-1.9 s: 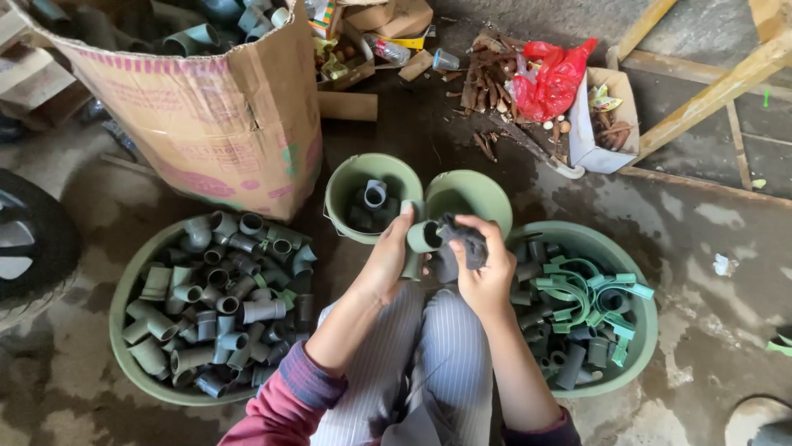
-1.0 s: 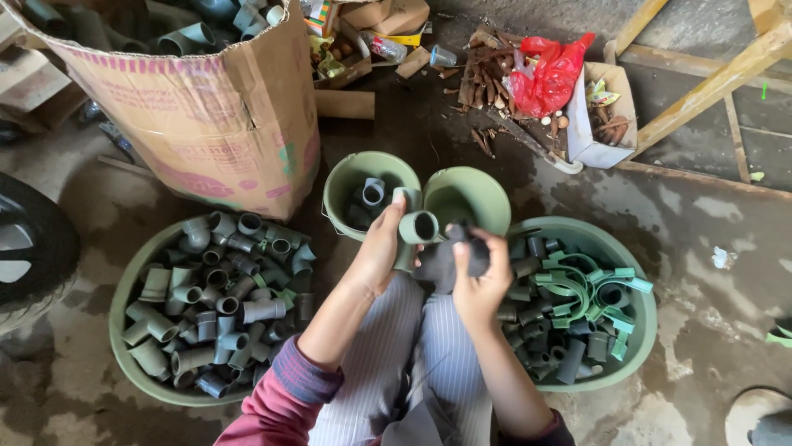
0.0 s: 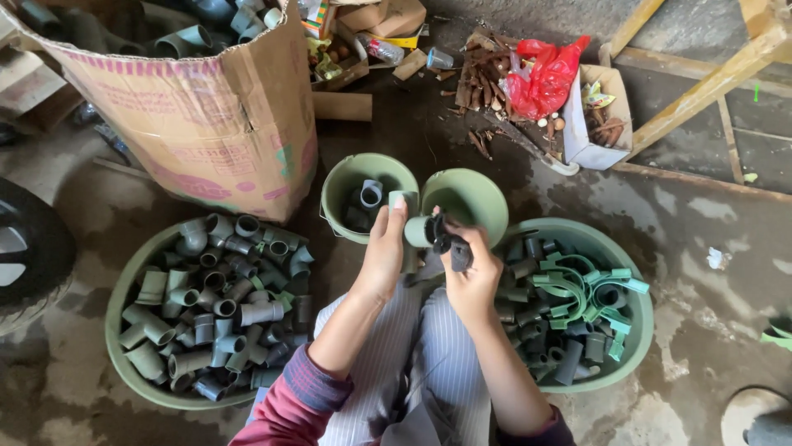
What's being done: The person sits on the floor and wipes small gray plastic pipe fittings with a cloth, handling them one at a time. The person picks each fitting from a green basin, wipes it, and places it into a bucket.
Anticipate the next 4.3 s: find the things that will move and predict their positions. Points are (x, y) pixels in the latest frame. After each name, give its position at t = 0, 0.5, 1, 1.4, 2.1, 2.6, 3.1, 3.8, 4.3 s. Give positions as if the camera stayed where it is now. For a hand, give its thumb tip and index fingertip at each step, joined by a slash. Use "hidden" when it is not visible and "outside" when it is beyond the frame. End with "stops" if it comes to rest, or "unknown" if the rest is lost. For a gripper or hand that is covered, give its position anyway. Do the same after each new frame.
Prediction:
gray-green T pipe fitting: (411, 230) (409, 214) (420, 227) (413, 213) (417, 220) (415, 219) (419, 220) (436, 237) (435, 226)
dark gray and lime cloth: (450, 244) (475, 246) (454, 213) (459, 221) (470, 229) (460, 240) (466, 244) (478, 249) (470, 254)
left hand: (401, 194)/(390, 203) (410, 212)/(393, 192) (431, 235)/(412, 213) (408, 212)/(406, 201) (401, 210)/(408, 209) (402, 207)/(403, 199) (411, 219)/(408, 205) (448, 250)/(420, 222) (427, 203)/(436, 206)
right hand: (440, 234)/(444, 227) (503, 233)/(503, 225) (459, 213)/(453, 217) (453, 231)/(479, 217) (463, 236)/(469, 219) (428, 243)/(452, 238) (451, 239)/(456, 239) (467, 217)/(457, 229) (461, 245)/(492, 241)

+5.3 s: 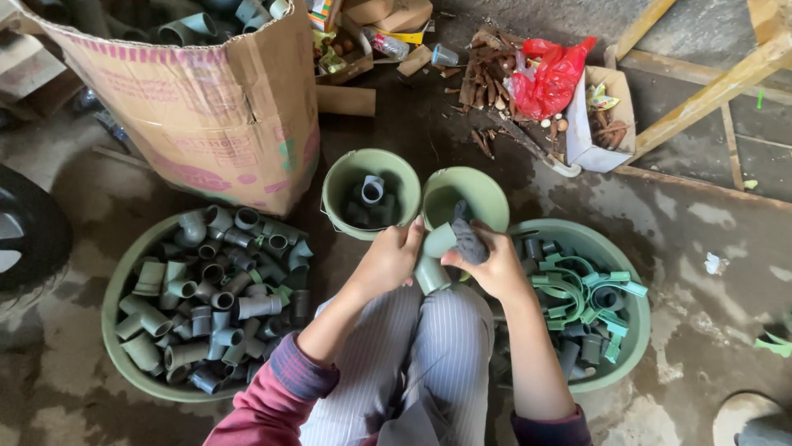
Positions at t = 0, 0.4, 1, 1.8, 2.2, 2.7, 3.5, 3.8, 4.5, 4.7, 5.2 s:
gray-green T pipe fitting: (432, 256) (442, 259) (441, 221) (428, 224) (424, 240) (427, 227) (423, 249) (428, 243) (417, 223) (423, 228) (406, 202)
dark gray and lime cloth: (468, 237) (469, 244) (468, 248) (470, 249) (483, 249) (445, 247) (512, 232) (462, 203) (475, 190) (476, 198) (429, 222)
left hand: (422, 218)/(418, 269) (436, 240)/(444, 229) (433, 247)/(435, 226) (428, 223)/(403, 207) (448, 249)/(429, 218) (428, 237)/(425, 212) (425, 245)/(405, 221) (424, 214)/(418, 224) (402, 196)/(415, 211) (407, 195)/(438, 207) (388, 191)/(389, 202)
right hand: (436, 259)/(452, 241) (449, 231)/(459, 247) (481, 227)/(476, 237) (449, 249)/(475, 230) (499, 228)/(504, 217) (436, 236)/(436, 233) (528, 215)/(528, 197) (443, 210)/(471, 179) (485, 170)/(497, 141) (498, 170)/(486, 156) (427, 225)/(425, 206)

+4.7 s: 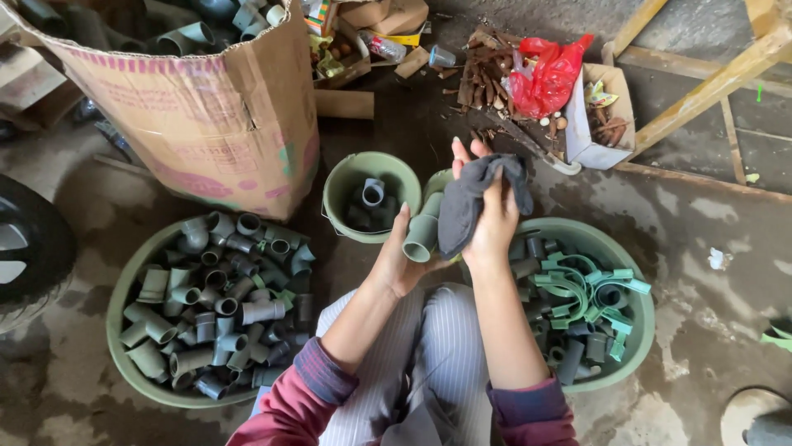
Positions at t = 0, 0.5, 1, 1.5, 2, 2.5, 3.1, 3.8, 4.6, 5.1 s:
gray-green T pipe fitting: (423, 229) (406, 204) (420, 210) (421, 215) (433, 237) (422, 222) (404, 207) (411, 219) (412, 228) (400, 250)
dark gray and lime cloth: (476, 198) (430, 223) (434, 231) (437, 232) (477, 210) (449, 227) (439, 220) (445, 239) (441, 253) (419, 206)
left hand: (407, 196)/(439, 208) (388, 193)/(389, 203) (403, 198)/(401, 207) (389, 199)/(397, 211) (403, 209)/(415, 224) (392, 203)/(404, 206) (414, 197)/(410, 181) (407, 218)/(415, 211) (392, 209)/(400, 208) (406, 198)/(416, 222)
right hand: (497, 169)/(485, 156) (428, 226)/(425, 207) (416, 220)/(424, 210) (411, 215)/(431, 210) (471, 189)/(454, 198) (442, 215)/(446, 218) (408, 255)/(427, 218) (416, 245)/(434, 214) (445, 226)/(437, 229) (419, 255)/(404, 234)

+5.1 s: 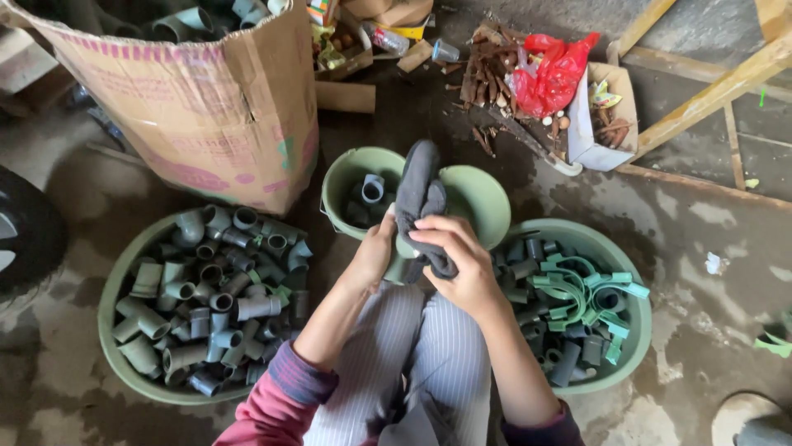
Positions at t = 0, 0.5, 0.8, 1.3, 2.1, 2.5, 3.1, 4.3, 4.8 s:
gray-green T pipe fitting: (402, 250) (382, 216) (381, 196) (391, 206) hidden hidden hidden hidden hidden
dark gray and lime cloth: (423, 207) (440, 245) (423, 256) (395, 234) (367, 241) (291, 301) (262, 340) (506, 233) (466, 260)
blue-gray T pipe fitting: (220, 337) (220, 337) (220, 337) (220, 337) (220, 337) (220, 337) (222, 330) (432, 221) (439, 246)
left hand: (410, 198)/(418, 222) (360, 206)/(371, 214) (360, 189)/(353, 199) (384, 211)/(368, 214) (349, 233)/(350, 236) (239, 331)/(229, 333) (238, 332)/(230, 327) (442, 255)/(414, 207) (444, 240)/(438, 251)
right hand: (421, 257)/(408, 235) (452, 238)/(455, 219) (417, 250)/(400, 217) (388, 216)/(392, 217) (348, 228)/(344, 220) (258, 303)/(251, 293) (239, 344)/(228, 330) (497, 250)/(529, 216) (484, 283)/(473, 251)

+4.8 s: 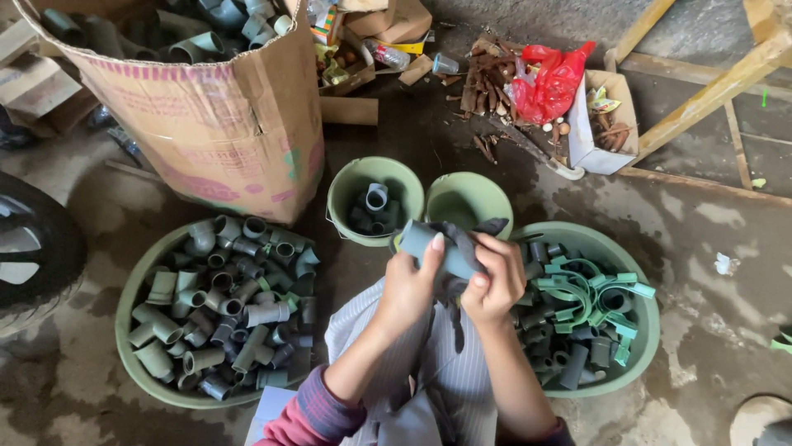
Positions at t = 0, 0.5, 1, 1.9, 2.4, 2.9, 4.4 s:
dark gray and lime cloth: (460, 260) (425, 218) (428, 226) (428, 235) (444, 269) (420, 240) (438, 254)
blue-gray T pipe fitting: (436, 249) (396, 223) (394, 226) (394, 225) (409, 238) (392, 220) (408, 230)
left hand: (440, 242)/(436, 254) (408, 210)/(415, 219) (404, 211)/(408, 229) (408, 205)/(420, 231) (423, 245)/(412, 256) (407, 200)/(416, 236) (419, 238)/(403, 251)
right hand: (478, 282)/(467, 252) (413, 255)/(414, 218) (430, 245)/(417, 222) (424, 243)/(415, 227) (451, 210)/(440, 219) (418, 245)/(409, 219) (470, 203)/(445, 208)

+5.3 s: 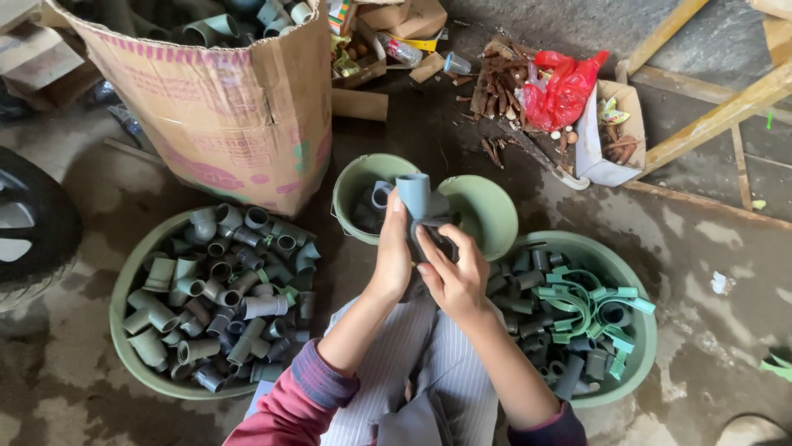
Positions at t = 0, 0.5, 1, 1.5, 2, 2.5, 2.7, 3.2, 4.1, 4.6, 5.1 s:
dark gray and lime cloth: (434, 240) (443, 253) (444, 284) (462, 243) (470, 244) (459, 244) (466, 224) (474, 234) (463, 249) (459, 283) (465, 247)
blue-gray T pipe fitting: (416, 204) (429, 225) (448, 220) (451, 229) (458, 226) (447, 223) (442, 218) (433, 230) (439, 231) stops
left hand: (400, 202)/(410, 174) (426, 229)/(423, 194) (441, 218)/(439, 187) (449, 231)/(449, 197) (460, 225)/(462, 194) (442, 212)/(453, 194) (439, 221)/(441, 204) (438, 234)/(426, 217) (425, 223)/(434, 231) (444, 245)/(438, 222) (433, 206)/(448, 218)
right hand: (422, 264)/(418, 230) (453, 231)/(444, 213) (465, 233)/(470, 204) (474, 236)/(480, 207) (478, 233)/(486, 205) (459, 230)/(464, 202) (450, 241)/(451, 219) (464, 229)/(461, 215) (454, 236)/(458, 225) (463, 211)/(445, 227) (490, 223)/(472, 206)

